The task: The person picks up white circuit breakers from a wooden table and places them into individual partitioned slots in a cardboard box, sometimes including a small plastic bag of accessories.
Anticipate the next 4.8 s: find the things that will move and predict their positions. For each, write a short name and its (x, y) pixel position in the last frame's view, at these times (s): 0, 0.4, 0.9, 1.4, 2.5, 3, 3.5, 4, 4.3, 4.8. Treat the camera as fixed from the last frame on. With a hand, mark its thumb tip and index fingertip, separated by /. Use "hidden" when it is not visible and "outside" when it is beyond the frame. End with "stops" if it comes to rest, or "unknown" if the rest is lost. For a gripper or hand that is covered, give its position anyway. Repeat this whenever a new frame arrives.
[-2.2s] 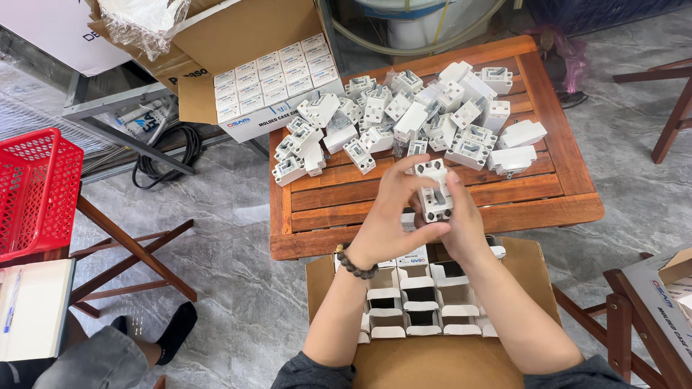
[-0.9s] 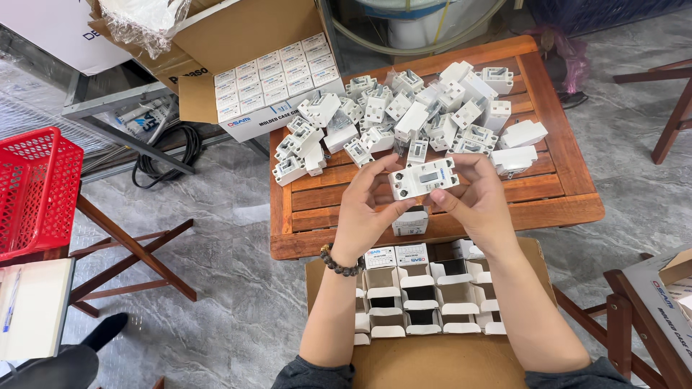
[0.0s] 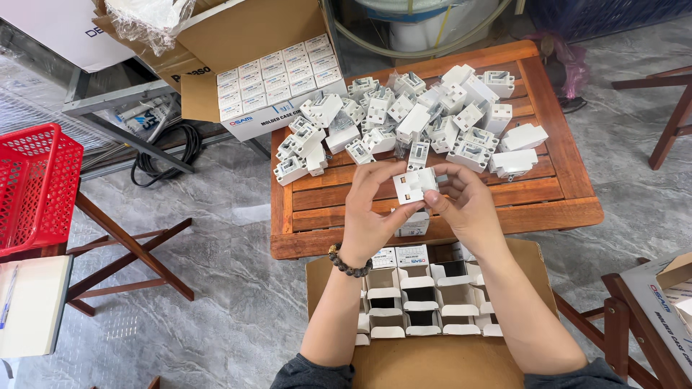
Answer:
white circuit breaker: (415, 185) (422, 183) (420, 181) (423, 184) (426, 179) (420, 187) (424, 186) (422, 180) (442, 183) (456, 188)
left hand: (421, 202)/(403, 162) (433, 208)/(408, 162) (418, 198)/(399, 170) (422, 198)/(401, 171) (426, 199)/(404, 164) (422, 204)/(405, 173) (425, 207)/(401, 165) (402, 193)/(404, 154) (412, 191)/(419, 152) (440, 213)/(436, 159)
right hand: (426, 192)/(433, 170) (453, 181)/(435, 168) (456, 180)/(432, 170) (466, 178)/(455, 170) (439, 183)/(419, 192) (454, 181)/(432, 174) (461, 180)/(443, 164) (451, 182)/(449, 154) (450, 197)/(470, 143) (455, 193)/(476, 157)

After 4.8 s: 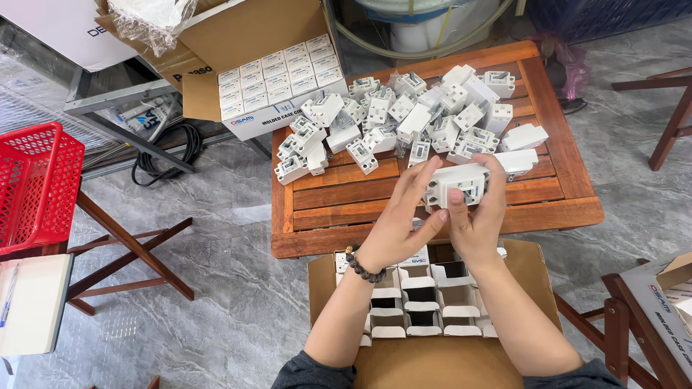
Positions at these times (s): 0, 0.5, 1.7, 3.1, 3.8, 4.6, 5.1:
white circuit breaker: (456, 186) (452, 183) (429, 186) (405, 158) (389, 186) (399, 188) (400, 190)
small white cardboard box: (417, 225) (417, 225) (417, 225) (409, 197) stops
left hand: (440, 211)/(436, 157) (438, 202)/(430, 153) (419, 185)/(417, 171) (396, 160)/(387, 151) (393, 196)/(380, 175) (402, 200)/(401, 181) (397, 199)/(401, 185)
right hand: (455, 191)/(476, 155) (461, 181)/(468, 156) (414, 217)/(451, 147) (422, 205)/(415, 194) (424, 213)/(416, 207) (425, 209)/(414, 204) (428, 205)/(416, 201)

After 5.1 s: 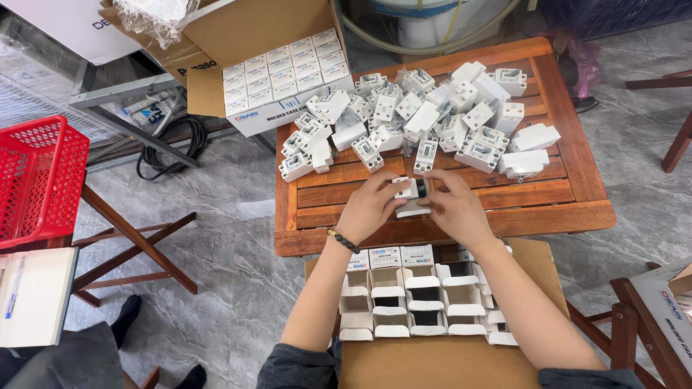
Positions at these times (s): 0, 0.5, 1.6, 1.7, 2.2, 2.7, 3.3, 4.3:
small clear bag of screws: hidden hidden hidden hidden hidden hidden (464, 117) (436, 193)
left hand: (403, 199)/(407, 185) (402, 200)/(405, 195) (393, 188)/(396, 178) (394, 188)/(395, 179) (384, 187)/(390, 181) (382, 187)/(389, 181) (379, 192)/(386, 184) (440, 208)/(442, 191)
right hand: (434, 205)/(422, 201) (432, 207)/(424, 202) (430, 181)/(423, 171) (425, 184)/(418, 171) (442, 170)/(439, 166) (458, 108)/(447, 98) (474, 119)/(467, 117) (447, 190)/(437, 194)

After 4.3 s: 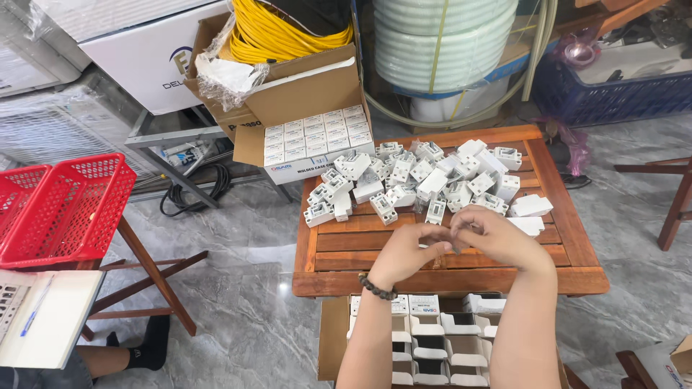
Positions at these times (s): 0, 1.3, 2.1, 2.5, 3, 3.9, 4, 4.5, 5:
small clear bag of screws: (449, 236) (430, 204) (440, 214) (438, 214) (440, 213) (430, 217) (429, 219) (432, 221) (430, 226)
left hand: (452, 247)/(454, 234) (432, 223)/(425, 209) (429, 218)/(431, 212) (426, 219)/(419, 212) (434, 229)/(435, 213) (423, 220)/(422, 214) (422, 219)/(421, 215) (428, 224)/(430, 212) (423, 223)/(421, 215)
right hand: (458, 234)/(449, 238) (437, 215)/(440, 208) (436, 218)/(437, 215) (444, 211)/(445, 214) (446, 207)/(449, 209) (446, 226)/(433, 215) (435, 232)/(428, 217) (432, 226)/(432, 228) (433, 221)/(430, 224)

